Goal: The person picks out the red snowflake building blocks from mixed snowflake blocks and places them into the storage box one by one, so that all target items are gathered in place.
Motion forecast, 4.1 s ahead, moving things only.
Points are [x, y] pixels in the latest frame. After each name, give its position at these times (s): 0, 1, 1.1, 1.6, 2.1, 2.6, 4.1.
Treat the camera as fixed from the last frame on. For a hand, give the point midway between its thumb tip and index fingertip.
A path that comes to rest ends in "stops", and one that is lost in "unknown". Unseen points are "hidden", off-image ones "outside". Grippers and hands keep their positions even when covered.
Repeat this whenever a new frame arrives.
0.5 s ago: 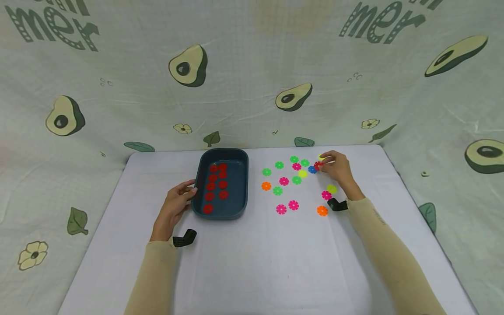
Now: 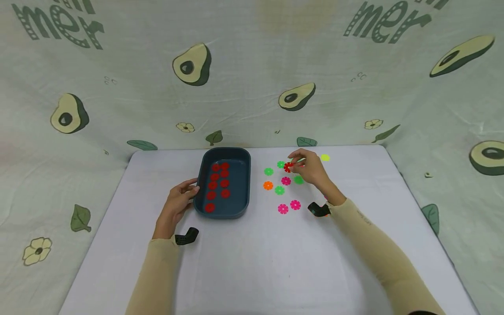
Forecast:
red snowflake block: [288, 167] [231, 184] [227, 185] [220, 196] [220, 200] [221, 202] [225, 205]
right hand: [292, 164] [231, 181] [228, 183] [219, 194] [219, 198] [220, 200] [234, 188]

